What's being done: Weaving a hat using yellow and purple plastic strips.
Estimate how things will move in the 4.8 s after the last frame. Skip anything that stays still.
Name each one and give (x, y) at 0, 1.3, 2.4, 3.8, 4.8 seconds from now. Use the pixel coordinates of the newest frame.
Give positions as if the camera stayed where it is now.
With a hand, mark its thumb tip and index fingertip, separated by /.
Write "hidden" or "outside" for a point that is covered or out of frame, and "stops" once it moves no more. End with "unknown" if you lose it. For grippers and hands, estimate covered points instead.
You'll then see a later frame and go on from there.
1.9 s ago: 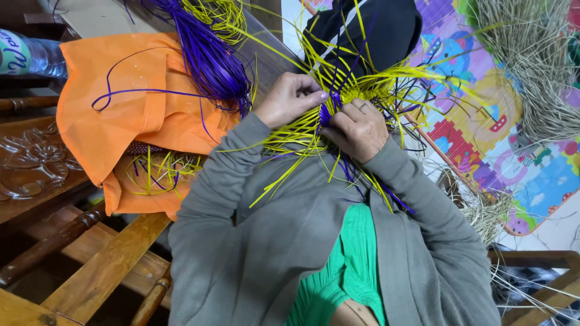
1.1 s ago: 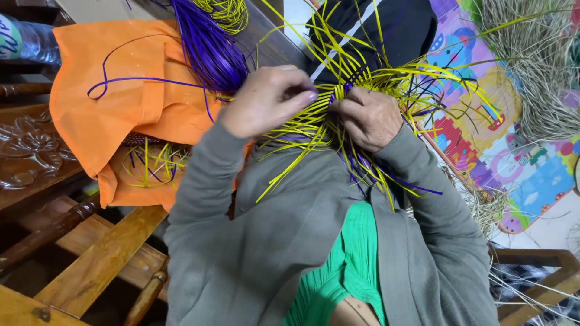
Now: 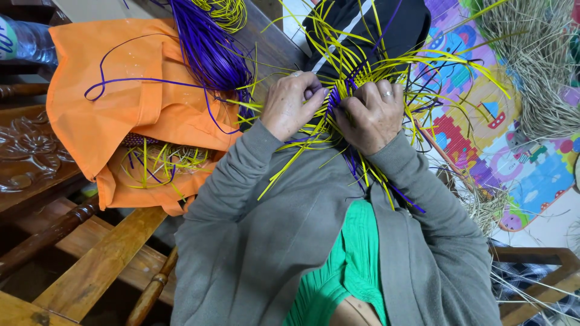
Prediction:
left hand: (325, 92)/(315, 93) (333, 94)/(332, 90) (331, 85)/(329, 84) (330, 87)/(326, 83) (336, 98)/(333, 94)
right hand: (336, 110)/(348, 106) (344, 115)/(349, 106) (337, 107)/(340, 100) (346, 94)/(354, 82) (348, 95)/(351, 86)

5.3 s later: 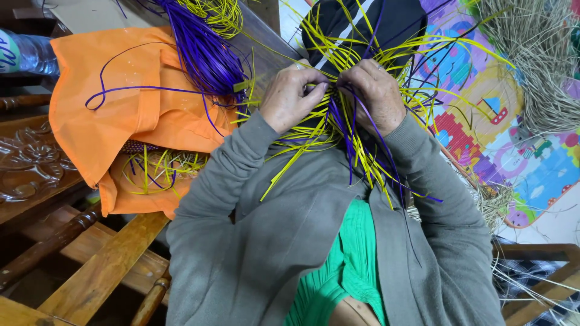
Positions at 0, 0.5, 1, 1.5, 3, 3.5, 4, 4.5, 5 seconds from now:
left hand: (325, 89)/(325, 83) (328, 89)/(328, 85) (331, 91)/(325, 89) (332, 86)/(329, 74) (325, 69)/(322, 98) (324, 84)/(326, 80) (317, 87)/(317, 82) (324, 90)/(321, 85) (324, 91)/(322, 89)
right hand: (340, 91)/(343, 81) (340, 90)/(342, 82) (334, 73)/(334, 67) (339, 96)/(345, 78) (337, 94)/(342, 74) (339, 101)/(339, 80) (332, 94)/(329, 83) (346, 86)/(352, 79) (333, 94)/(336, 80)

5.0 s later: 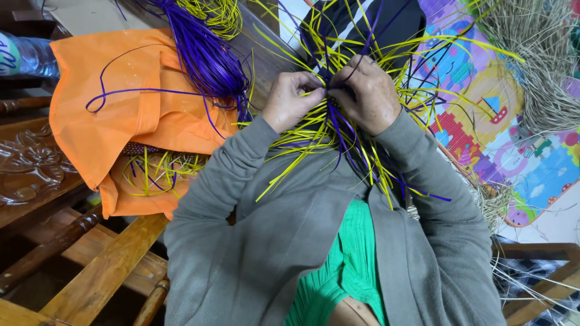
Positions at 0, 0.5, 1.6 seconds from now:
right hand: (332, 94)/(335, 81) (331, 92)/(332, 83) (331, 82)/(335, 67)

